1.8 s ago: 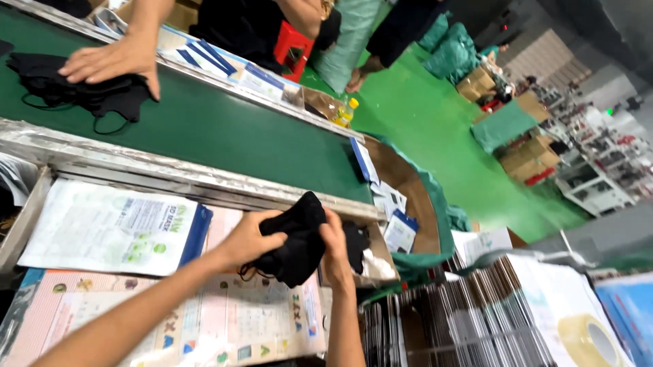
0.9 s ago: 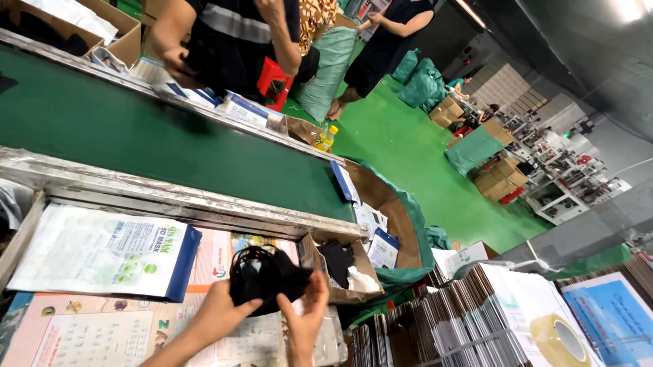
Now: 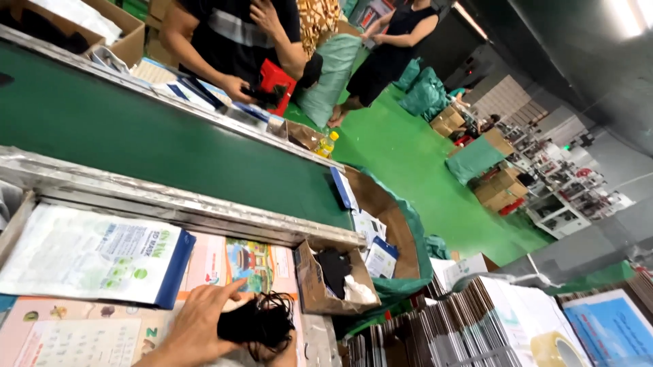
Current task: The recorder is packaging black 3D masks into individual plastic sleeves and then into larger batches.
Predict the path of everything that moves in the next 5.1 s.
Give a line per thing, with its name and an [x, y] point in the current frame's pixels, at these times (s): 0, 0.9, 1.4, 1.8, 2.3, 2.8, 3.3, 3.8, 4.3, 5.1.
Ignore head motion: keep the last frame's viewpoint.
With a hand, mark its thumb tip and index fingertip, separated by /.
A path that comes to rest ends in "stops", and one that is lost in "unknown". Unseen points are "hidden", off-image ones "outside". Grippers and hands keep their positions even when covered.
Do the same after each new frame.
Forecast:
stack of black masks: [255, 321] [254, 318] [266, 313] [273, 310] [268, 308] [257, 284] [283, 288] hidden hidden hidden
white and blue mask sleeve: [100, 256] [100, 256] [100, 256] [136, 274] [143, 270] [214, 318] [218, 305] [245, 322] [243, 302] [328, 220]
left hand: [247, 340]/[246, 275] [248, 338]/[257, 294] [206, 259]/[206, 248] [201, 291]/[198, 272] [196, 275]/[192, 275] [223, 275]/[229, 247] [244, 278]/[257, 255] [275, 317]/[280, 272] [273, 306]/[273, 288] [216, 180]/[204, 147]
right hand: [233, 341]/[255, 302] [242, 318]/[249, 299] [249, 326]/[259, 307] [256, 320]/[273, 296] [253, 322]/[269, 297] [243, 291]/[258, 278] [286, 299]/[283, 296] [281, 327]/[284, 325] [273, 312]/[272, 305] [363, 254]/[355, 250]

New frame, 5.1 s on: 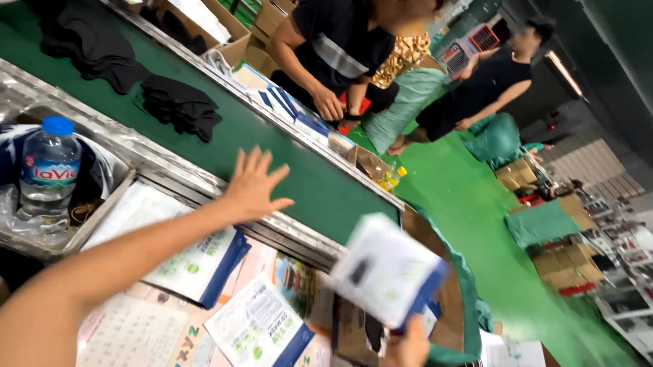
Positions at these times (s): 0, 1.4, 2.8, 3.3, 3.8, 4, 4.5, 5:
stack of black masks: [180, 106] [352, 339] [360, 355] [318, 364] [337, 340] [338, 346] [339, 350] hidden
white and blue mask sleeve: [259, 326] [259, 326] [259, 326] [261, 305] [304, 331] [282, 335] [332, 352] outside
left hand: [288, 201]/[286, 167] [277, 326]/[283, 306] [314, 326]/[312, 310] [280, 332]/[279, 331] [309, 299]/[321, 279] [306, 320]/[316, 310] [335, 352]/[355, 326] outside/[336, 358]
right hand: [412, 316]/[404, 308] [354, 343]/[366, 328] [337, 353]/[346, 342] outside/[321, 355] [315, 347]/[334, 336] [334, 360]/[349, 342] outside/[352, 353] outside/[326, 364]

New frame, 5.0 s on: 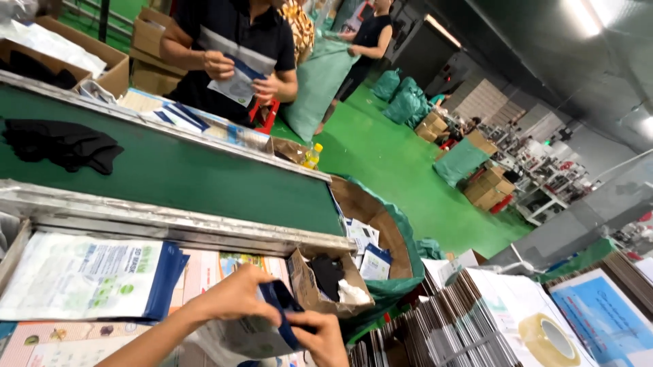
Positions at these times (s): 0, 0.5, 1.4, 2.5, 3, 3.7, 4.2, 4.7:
white and blue mask sleeve: [255, 326] [263, 318] [250, 305] hidden hidden hidden hidden hidden
white and blue mask sleeve: [219, 352] [219, 352] [219, 352] hidden hidden [207, 275] stops
bundle of white and blue mask sleeves: hidden hidden hidden outside outside outside [270, 344] [243, 315]
left hand: [280, 327]/[282, 306] [291, 311]/[288, 303] [275, 279]/[271, 277] unknown
right hand: [286, 331]/[283, 320] [297, 311]/[298, 308] [287, 297]/[288, 291] outside outside outside outside/[315, 331] [271, 346]/[272, 327]

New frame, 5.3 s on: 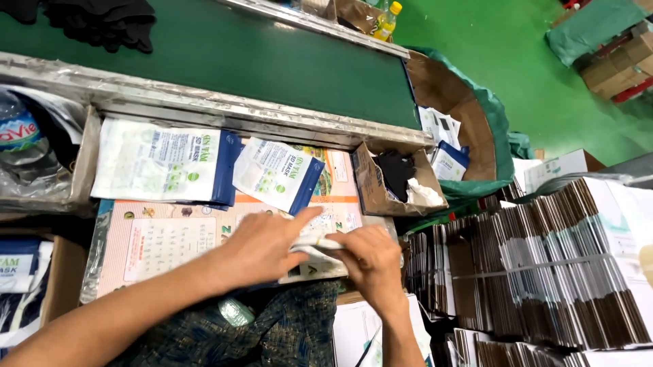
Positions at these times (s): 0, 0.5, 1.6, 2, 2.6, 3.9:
bundle of white and blue mask sleeves: [311, 250] [291, 277] [323, 280] [312, 285] [310, 290] [325, 291]
left hand: [293, 249]/[317, 203] [285, 266]/[291, 250] [306, 259]/[318, 226] [307, 273]/[324, 255] [311, 285]/[320, 260] [316, 294]/[324, 252]
right hand: [331, 250]/[331, 237] [319, 235]/[345, 201] [319, 267]/[323, 259] [335, 262]/[332, 253] [336, 274]/[338, 250] [323, 266]/[324, 258]

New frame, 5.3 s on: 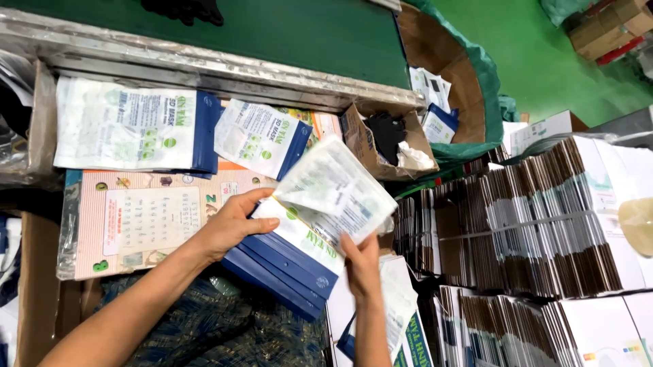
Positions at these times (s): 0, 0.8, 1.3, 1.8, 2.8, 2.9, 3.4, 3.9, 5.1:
bundle of white and blue mask sleeves: [306, 226] [273, 193] [275, 192] [275, 194] [281, 200] [282, 199] [280, 196] stops
left hand: [276, 223]/[286, 197] [270, 219]/[259, 196] [263, 219]/[256, 198] [263, 219]/[258, 205] [288, 182]/[315, 146] [292, 186]/[309, 148] [268, 210]/[269, 213] [281, 184]/[291, 160] [291, 240]/[286, 208]
right hand: [347, 242]/[356, 215] [261, 183]/[254, 176] [253, 186]/[256, 179] [246, 176]/[247, 177] [306, 210]/[305, 201] [316, 191]/[324, 174] [309, 225]/[317, 205] [306, 198]/[308, 188] [306, 197]/[313, 177]

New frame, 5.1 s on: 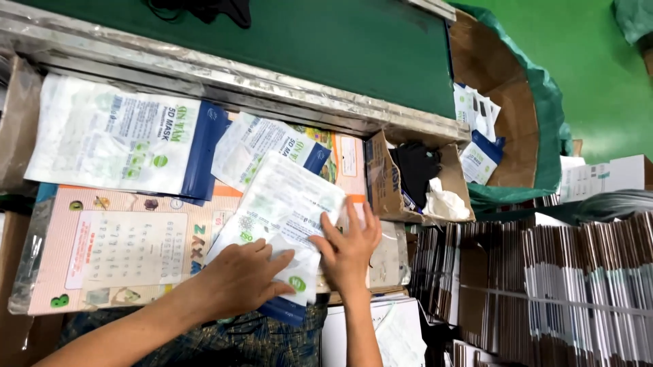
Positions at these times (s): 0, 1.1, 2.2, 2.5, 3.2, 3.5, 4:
left hand: [288, 294]/[287, 251] [284, 248]/[293, 233] [293, 268]/[298, 244] [276, 231]/[310, 208] [285, 263]/[276, 253] [282, 220]/[322, 192] [290, 257]/[288, 248]
right hand: [314, 239]/[324, 218] [304, 273]/[309, 261] [327, 240]/[341, 217] [319, 239]/[323, 228] [314, 239]/[322, 222] [309, 254]/[314, 243] [318, 237]/[329, 218]

